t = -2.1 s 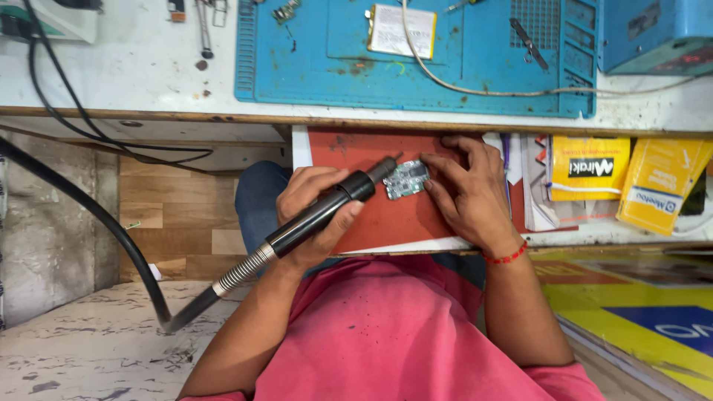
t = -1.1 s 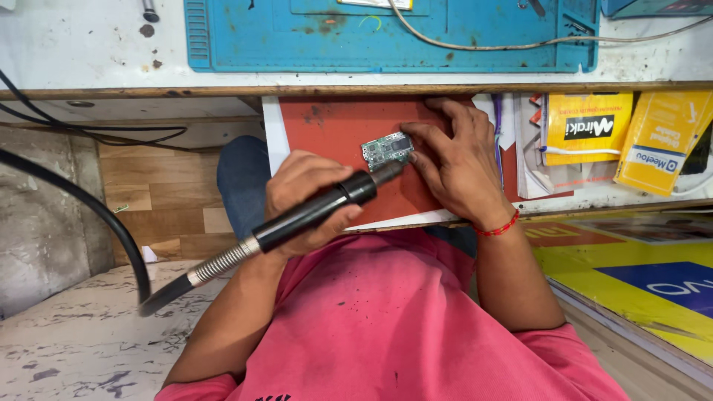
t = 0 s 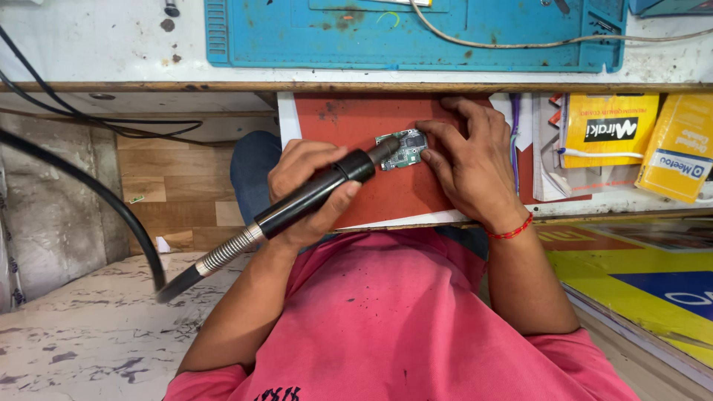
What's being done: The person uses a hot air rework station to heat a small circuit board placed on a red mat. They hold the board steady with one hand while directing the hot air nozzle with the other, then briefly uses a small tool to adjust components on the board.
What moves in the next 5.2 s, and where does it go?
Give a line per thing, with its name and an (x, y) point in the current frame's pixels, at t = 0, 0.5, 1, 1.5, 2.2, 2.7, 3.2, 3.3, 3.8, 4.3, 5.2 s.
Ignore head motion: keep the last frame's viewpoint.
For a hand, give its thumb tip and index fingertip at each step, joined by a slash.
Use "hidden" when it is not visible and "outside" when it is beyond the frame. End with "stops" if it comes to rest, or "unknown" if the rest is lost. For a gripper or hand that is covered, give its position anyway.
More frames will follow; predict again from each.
black hot air gun handpiece: (316, 193) (317, 200) (320, 199) (326, 201) (322, 201) (330, 210) (326, 200) (320, 193) (324, 203) (325, 194) (318, 193)
left hand: (357, 185)/(343, 155) (363, 197)/(350, 165) (366, 198)/(351, 163) (369, 199)/(355, 165) (368, 199)/(354, 166) (374, 210)/(360, 177) (369, 195)/(353, 163) (362, 184)/(346, 154) (368, 200)/(354, 167) (369, 188)/(351, 156) (358, 186)/(344, 155)

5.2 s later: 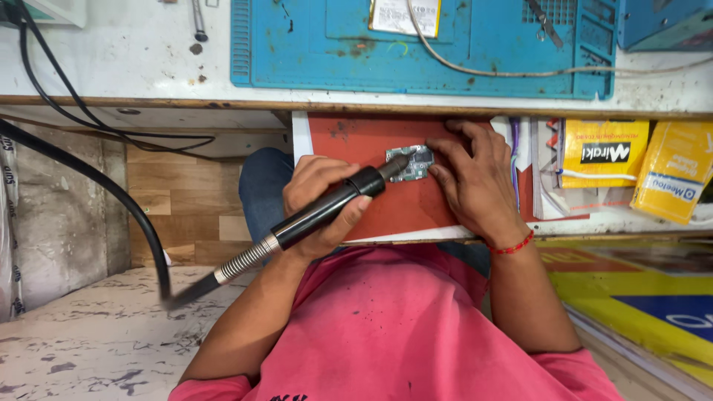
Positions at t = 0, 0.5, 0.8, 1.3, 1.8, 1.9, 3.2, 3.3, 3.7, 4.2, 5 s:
left hand: (367, 200)/(355, 171) (365, 198)/(351, 173) (367, 205)/(352, 180) (364, 208)/(355, 183) (361, 202)/(349, 177) (357, 195)/(346, 171) (377, 213)/(365, 181) (365, 196)/(351, 169) (369, 208)/(357, 179) (362, 197)/(351, 172) (370, 208)/(358, 179)

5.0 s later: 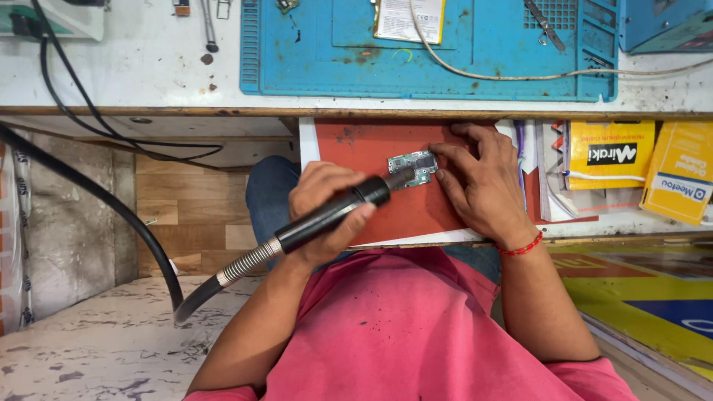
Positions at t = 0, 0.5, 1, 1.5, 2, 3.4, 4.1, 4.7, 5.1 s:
black hot air gun handpiece: (334, 213) (341, 216) (342, 221) (337, 218) (326, 215) (327, 213) (325, 218) (322, 223) (321, 222)
left hand: (374, 210)/(361, 182) (383, 215)/(368, 181) (383, 218)/(370, 187) (378, 216)/(366, 185) (367, 206)/(352, 179) (369, 199)/(353, 176) (366, 207)/(350, 183) (364, 220)/(350, 190) (360, 210)/(343, 186)

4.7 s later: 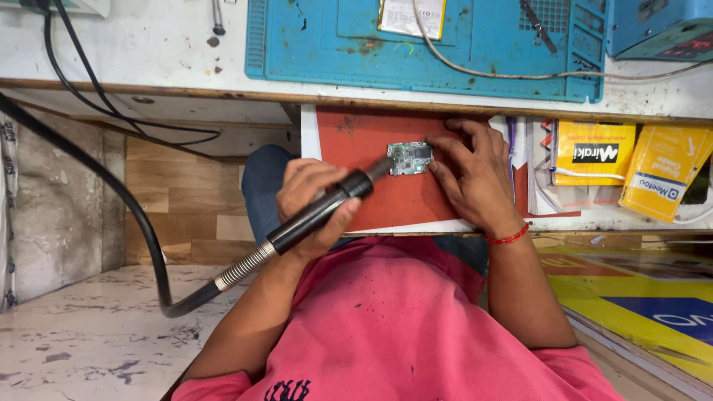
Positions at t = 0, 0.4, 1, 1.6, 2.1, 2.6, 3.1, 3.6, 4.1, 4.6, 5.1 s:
black hot air gun handpiece: (321, 212) (319, 211) (333, 221) (337, 203) (344, 208) (343, 208) (334, 198) (332, 196) (336, 204) stops
left hand: (363, 210)/(349, 181) (358, 200)/(342, 177) (372, 214)/(354, 185) (377, 203)/(366, 174) (380, 207)/(368, 176) (380, 204)/(365, 173) (369, 191)/(356, 165) (369, 190)/(353, 164) (376, 203)/(365, 177) stops

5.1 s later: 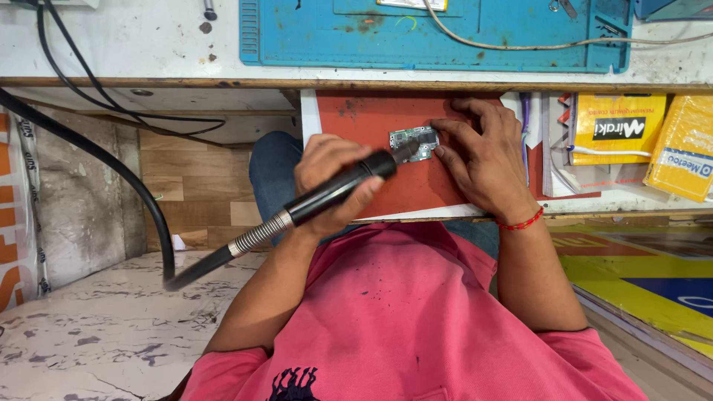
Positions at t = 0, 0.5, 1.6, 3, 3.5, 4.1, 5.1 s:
black hot air gun handpiece: (341, 187) (335, 185) (332, 194) (325, 186) (327, 185) (325, 178) (342, 197)
left hand: (379, 183)/(364, 154) (372, 176)/(360, 151) (367, 184)/(359, 161) (362, 173)/(352, 150) (362, 174)/(352, 150) (357, 165)/(347, 142) (382, 191)/(365, 161)
right hand: (437, 150)/(435, 122) (439, 151)/(438, 123) (429, 163)/(435, 124) (443, 152)/(445, 125) (440, 150)/(442, 122) (441, 145)/(445, 118) (439, 151)/(437, 124)

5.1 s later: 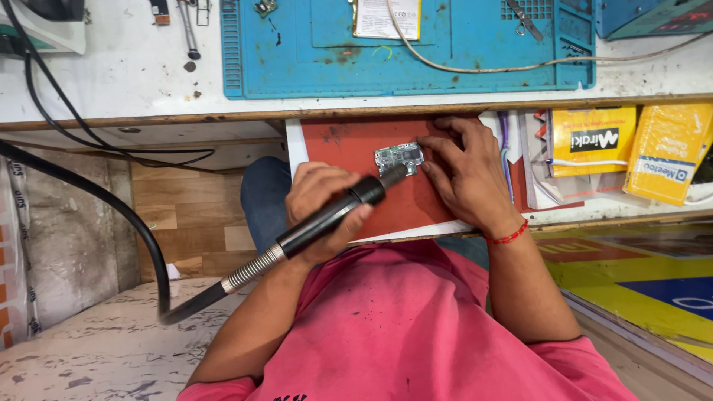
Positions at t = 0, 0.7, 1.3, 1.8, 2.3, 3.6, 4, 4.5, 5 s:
black hot air gun handpiece: (332, 216) (331, 215) (323, 207) (329, 212) (331, 215) (320, 205) (326, 215) (311, 219) (312, 208)
left hand: (371, 209)/(353, 180) (370, 210)/(353, 180) (361, 200)/(346, 174) (370, 210)/(355, 178) (368, 208)/(354, 181) (356, 195)/(342, 172) (363, 203)/(352, 176) (353, 217)/(349, 193) (354, 200)/(341, 176)
right hand: (425, 165)/(422, 140) (425, 166)/(420, 138) (426, 166)/(419, 140) (423, 167)/(418, 140) (422, 169)/(414, 138) (418, 179)/(415, 148) (419, 176)/(416, 149) (420, 183)/(414, 151) (420, 172)/(419, 139)

